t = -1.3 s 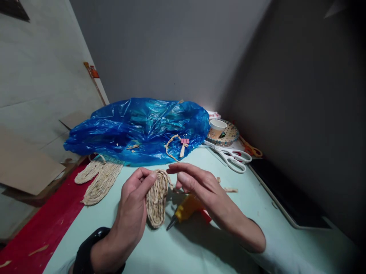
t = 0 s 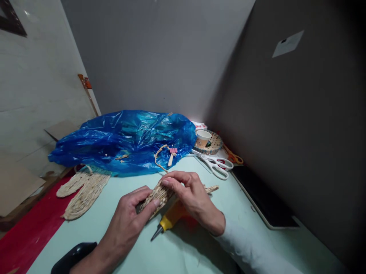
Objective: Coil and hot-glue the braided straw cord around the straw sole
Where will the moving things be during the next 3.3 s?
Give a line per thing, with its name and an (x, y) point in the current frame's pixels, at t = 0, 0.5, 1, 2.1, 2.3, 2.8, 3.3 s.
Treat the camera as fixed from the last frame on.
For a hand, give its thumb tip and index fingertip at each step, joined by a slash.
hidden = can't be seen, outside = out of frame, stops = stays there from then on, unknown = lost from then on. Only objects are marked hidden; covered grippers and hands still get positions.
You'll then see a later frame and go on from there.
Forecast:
coiled straw sole: (156, 199) (156, 202) (151, 185) (147, 185) (151, 182) (169, 163) (162, 172)
left hand: (163, 199)/(161, 209) (164, 199)/(162, 210) (158, 186)/(157, 179) (146, 177)/(145, 166) (150, 178)/(151, 166) (149, 181)/(145, 180) (147, 178)/(141, 193)
right hand: (162, 180)/(157, 189) (157, 186)/(153, 193) (186, 150)/(181, 145) (162, 185)/(159, 193) (153, 199)/(154, 190) (172, 174)/(174, 169) (168, 184)/(166, 182)

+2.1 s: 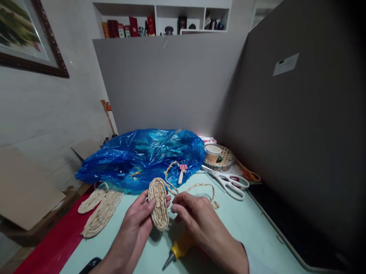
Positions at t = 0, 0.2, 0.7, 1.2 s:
coiled straw sole: (158, 203) (162, 201) (179, 181) (173, 191)
left hand: (157, 195)/(156, 183) (161, 197)/(161, 183) (160, 199)/(156, 198) (159, 197)/(153, 212)
right hand: (172, 204)/(170, 213) (164, 220)/(165, 209) (183, 193)/(184, 187) (178, 204)/(177, 201)

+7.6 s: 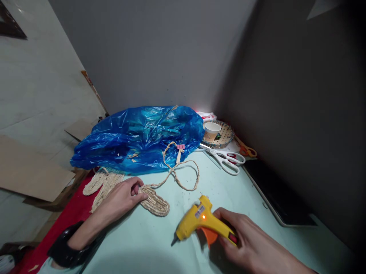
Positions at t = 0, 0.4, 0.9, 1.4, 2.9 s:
coiled straw sole: (154, 202) (161, 202) (185, 196) (191, 201) (199, 213)
yellow hot glue gun: (201, 220) (217, 175) (205, 157) (204, 159) (192, 166)
braided straw cord: (173, 170) (173, 170) (183, 174) (187, 178) (185, 181)
left hand: (148, 194)/(144, 190) (155, 191)/(150, 187) (171, 185)/(170, 169) (172, 188)/(177, 181) (177, 193)/(178, 186)
right hand: (218, 239)/(212, 232) (202, 194)/(201, 193) (189, 177)/(190, 167) (190, 177)/(194, 172) (187, 179)/(190, 176)

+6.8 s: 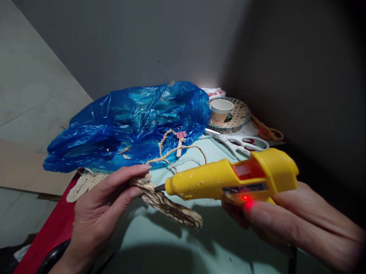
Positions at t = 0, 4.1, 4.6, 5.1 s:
coiled straw sole: (167, 205) hidden (151, 188) (144, 169)
braided straw cord: (170, 154) hidden (167, 145) (161, 143)

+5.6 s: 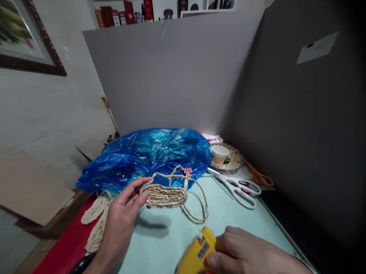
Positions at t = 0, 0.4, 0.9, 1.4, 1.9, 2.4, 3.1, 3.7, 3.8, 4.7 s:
coiled straw sole: (164, 196) (184, 220) (190, 231) (190, 235) (198, 256) (194, 259) (194, 255) (191, 256) (191, 255) (185, 249)
yellow hot glue gun: (199, 255) (198, 262) stops
braided straw cord: (173, 176) (181, 193) (181, 193) (181, 193) (194, 218) (202, 215) (203, 218) (201, 216) stops
left hand: (150, 189)/(148, 179) (169, 211)/(171, 196) (176, 220)/(180, 208) (178, 224)/(183, 217) (184, 235)/(190, 232) (182, 233)/(183, 226) (180, 236)/(185, 233) (182, 235)/(188, 234) (182, 233)/(187, 234) (181, 228)/(187, 234)
right hand: (204, 253)/outside (203, 221)/(196, 227) (204, 217)/(207, 239) (203, 218)/(204, 238) (211, 233)/(198, 225) (215, 240)/(202, 241) (211, 248)/(213, 260) (205, 254)/(208, 267) (204, 252)/(206, 265) (199, 246)/(190, 251)

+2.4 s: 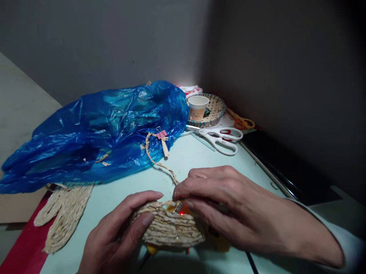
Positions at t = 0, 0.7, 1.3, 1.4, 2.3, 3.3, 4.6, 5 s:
coiled straw sole: (169, 227) (168, 224) (166, 225) (165, 225) (159, 220) (159, 225) (152, 201) (144, 183)
left hand: (152, 206)/(156, 196) (152, 208)/(158, 203) (154, 206)/(161, 204) (154, 204)/(161, 203) (153, 200)/(161, 203) (157, 208)/(158, 210) (143, 188)/(144, 186) (124, 177)/(132, 167)
right hand: (190, 204)/(174, 210) (188, 210)/(190, 223) (183, 217)/(186, 229) (181, 216)/(183, 228) (174, 213)/(166, 219) (174, 203)/(172, 216) (196, 158)/(188, 151) (179, 174)/(186, 193)

